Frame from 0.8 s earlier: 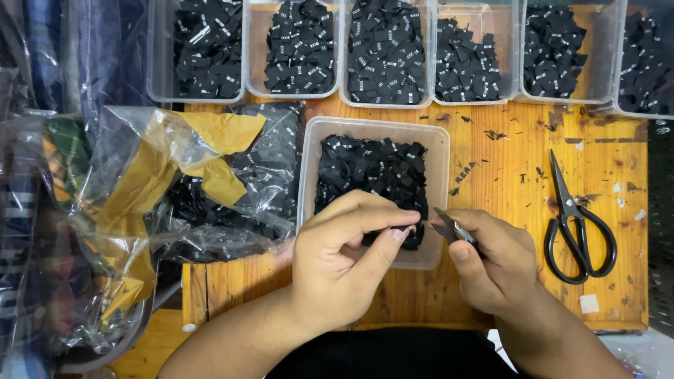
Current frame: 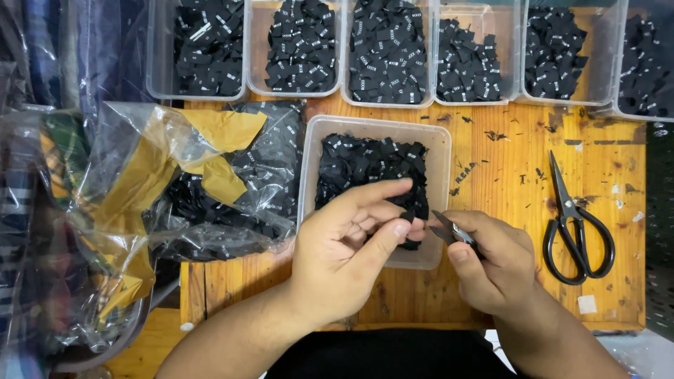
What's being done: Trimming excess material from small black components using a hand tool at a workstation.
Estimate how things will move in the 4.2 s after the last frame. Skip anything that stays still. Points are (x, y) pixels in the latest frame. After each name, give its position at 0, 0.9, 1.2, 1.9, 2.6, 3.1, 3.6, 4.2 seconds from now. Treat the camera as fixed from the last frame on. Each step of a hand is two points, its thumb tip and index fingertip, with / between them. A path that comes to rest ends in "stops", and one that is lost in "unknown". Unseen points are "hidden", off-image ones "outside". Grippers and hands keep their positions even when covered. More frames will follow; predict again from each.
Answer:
small black thread snips: (454, 232) (445, 228) (444, 230) (435, 231) (436, 233) (435, 233) (435, 233) (441, 230)
left hand: (404, 226)/(408, 184) (397, 217)/(406, 206) (396, 217)/(407, 209) (402, 223)/(411, 219) stops
right hand: (455, 243)/(437, 217) (446, 244)/(431, 214) (444, 245)/(432, 214) (434, 246)/(419, 219) (432, 247)/(417, 220) (434, 248)/(416, 223) (433, 248)/(417, 222) (441, 244)/(426, 216)

